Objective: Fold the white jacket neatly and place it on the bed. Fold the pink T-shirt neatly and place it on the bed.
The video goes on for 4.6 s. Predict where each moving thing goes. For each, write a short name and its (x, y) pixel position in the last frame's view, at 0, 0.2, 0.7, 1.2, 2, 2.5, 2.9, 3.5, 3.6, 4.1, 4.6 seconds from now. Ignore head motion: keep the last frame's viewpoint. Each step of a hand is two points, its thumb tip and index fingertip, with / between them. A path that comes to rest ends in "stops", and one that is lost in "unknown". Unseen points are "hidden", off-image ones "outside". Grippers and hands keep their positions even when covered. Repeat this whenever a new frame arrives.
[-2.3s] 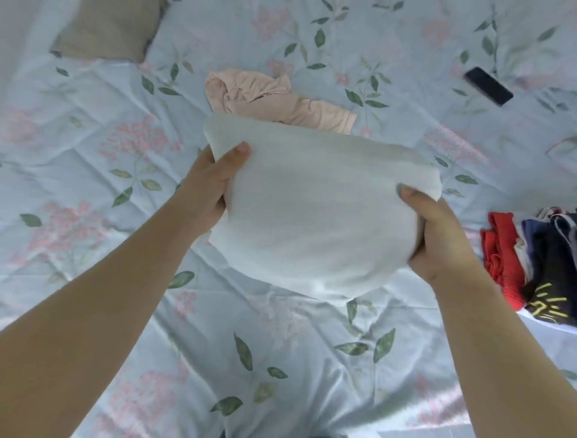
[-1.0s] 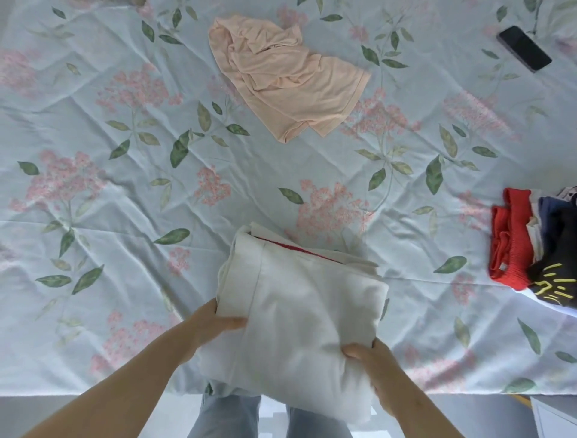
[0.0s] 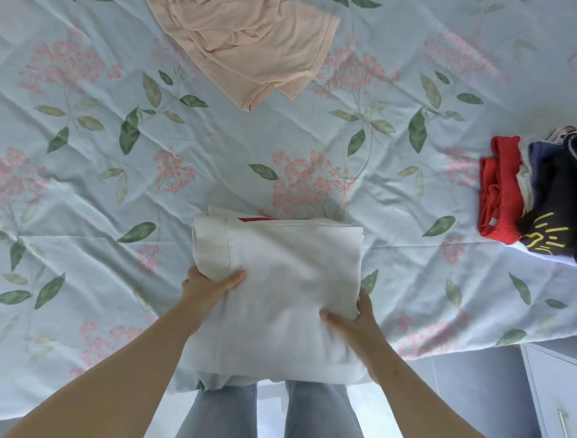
white jacket: (279, 298) (276, 296) (404, 203) (436, 167) stops
pink T-shirt: (248, 41) (248, 41) (248, 41) (248, 41) (248, 41) (255, 47) (251, 52) (282, 213) (293, 236) (347, 353) (306, 276)
left hand: (247, 270)/(208, 268) (246, 272)/(238, 274) (359, 169)/(351, 166) (417, 182)/(409, 151) (320, 139)/(308, 136) (248, 86)/(241, 89) (256, 107)/(255, 116) (335, 253)/(333, 280) (359, 288)/(347, 316) (285, 231)/(324, 278) (134, 116)/(209, 154)
right hand: (318, 313)/(339, 284) (321, 295)/(338, 293) (472, 201)/(469, 196) (443, 171)/(454, 148) (356, 133)/(352, 112) (315, 135)/(319, 108) (328, 128)/(323, 119) (335, 257)/(310, 244) (353, 274)/(331, 278) (332, 340)/(396, 348) (409, 228)/(428, 270)

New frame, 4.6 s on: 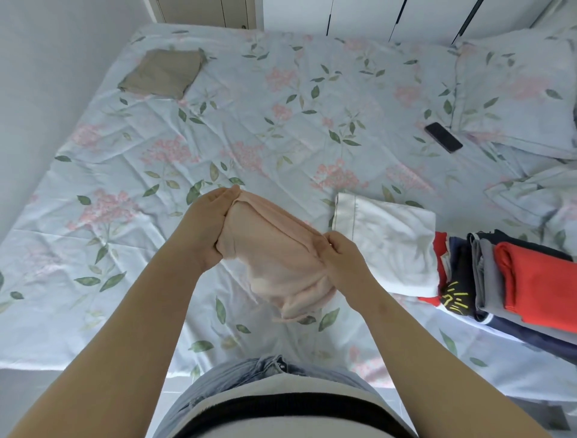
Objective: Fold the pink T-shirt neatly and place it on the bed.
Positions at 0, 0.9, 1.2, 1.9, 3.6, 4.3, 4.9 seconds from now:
pink T-shirt: (275, 253) (281, 243) (276, 180) (261, 95) (255, 207) (218, 149) (228, 254)
left hand: (239, 186)/(252, 196) (220, 189)/(229, 200) (148, 62)/(170, 75) outside (196, 148)/(195, 164) (122, 108)/(114, 112) (154, 286)/(156, 280)
right hand: (312, 234)/(319, 252) (356, 234)/(345, 233) (366, 128)/(356, 129) outside/(404, 3) (323, 169)/(315, 171) (310, 146)/(292, 136) (284, 301)/(274, 293)

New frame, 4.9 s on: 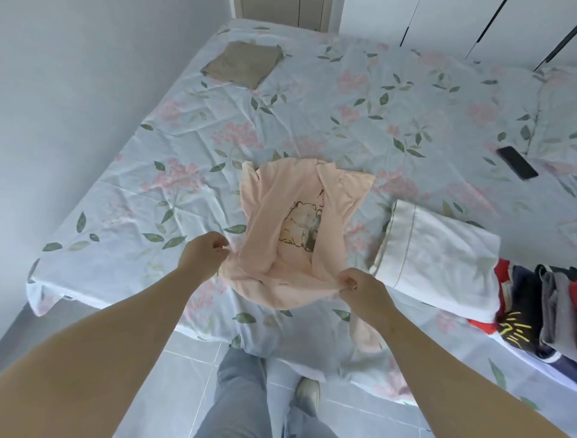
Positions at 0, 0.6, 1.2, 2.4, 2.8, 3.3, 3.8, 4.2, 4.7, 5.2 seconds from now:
pink T-shirt: (293, 233) (288, 229) (309, 229) (303, 198) (299, 214) (296, 210) (297, 217) (302, 227) stops
left hand: (225, 248)/(227, 243) (269, 191)/(271, 192) (293, 164)/(296, 162) (283, 134)/(281, 118) (248, 164)/(226, 165) (222, 159)/(220, 171) (219, 180)/(200, 172) (311, 192)/(309, 178) (313, 205)/(310, 186) (331, 164)/(334, 162)
right hand: (345, 287)/(334, 278) (315, 208)/(318, 202) (392, 212)/(412, 208) (332, 141)/(341, 122) (294, 169)/(301, 158) (293, 170)/(303, 157) (294, 186)/(301, 174) (366, 201)/(378, 207) (406, 198)/(405, 197) (398, 192)/(402, 199)

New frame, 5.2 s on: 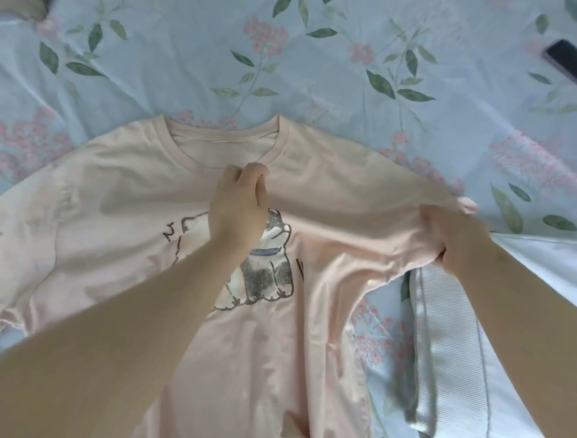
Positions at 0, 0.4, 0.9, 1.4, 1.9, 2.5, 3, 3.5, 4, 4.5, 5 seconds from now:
pink T-shirt: (239, 316) (239, 305) (245, 302) (239, 315) (212, 322) (187, 323) (184, 325) (202, 327) (220, 337) (207, 382) outside
left hand: (256, 178)/(264, 167) (288, 134)/(283, 121) (311, 136)/(304, 95) (243, 181)/(235, 156) (64, 272)/(65, 252) outside/(0, 279) outside (154, 235)/(136, 194) outside/(180, 410) outside outside
right hand: (413, 200)/(423, 210) (418, 206)/(425, 207) (419, 209)/(422, 205) (376, 166)/(378, 158) (191, 246)/(190, 211) (119, 289)/(134, 232) (114, 290)/(129, 232) (217, 223)/(220, 177) outside/(300, 404) outside outside

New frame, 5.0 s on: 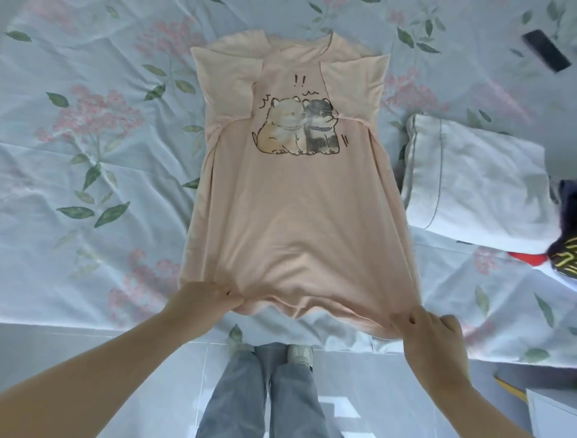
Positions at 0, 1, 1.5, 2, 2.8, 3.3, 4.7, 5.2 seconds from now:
pink T-shirt: (298, 185) (299, 200) (297, 202) (304, 196) (292, 185) (299, 180) (329, 169) (256, 145)
left hand: (184, 330)/(223, 313) (191, 341)/(182, 330) (196, 343)/(181, 331) (199, 279)/(170, 276) (206, 158)/(196, 140) (295, 154)/(284, 132) (366, 88)/(370, 91) (233, 64)/(237, 47)
right hand: (436, 382)/(403, 347) (332, 351)/(313, 341) (299, 322)/(292, 308) (300, 292)/(297, 298) (322, 183)/(316, 180) (390, 137)/(390, 126) (383, 137)/(384, 132) (254, 122)/(242, 111)

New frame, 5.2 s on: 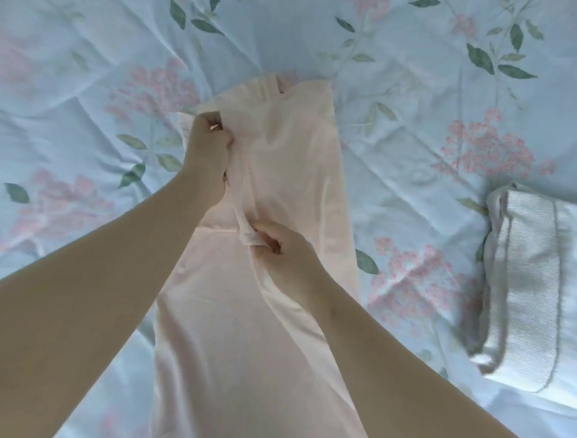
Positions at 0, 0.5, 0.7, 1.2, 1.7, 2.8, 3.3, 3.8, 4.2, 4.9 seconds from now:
pink T-shirt: (261, 271) (245, 257) (247, 260) (254, 298) (244, 334) (234, 345) (231, 358) (239, 346) (235, 356) (243, 328)
left hand: (227, 141)/(231, 120) (190, 137)/(198, 110) (200, 164)/(191, 137) (228, 259)/(222, 253) (197, 327)/(189, 300) outside outside outside (165, 437)/outside outside
right hand: (256, 242)/(238, 224) (221, 283)/(212, 256) (236, 305)/(240, 296) (293, 356)/(311, 348) outside outside outside outside outside outside

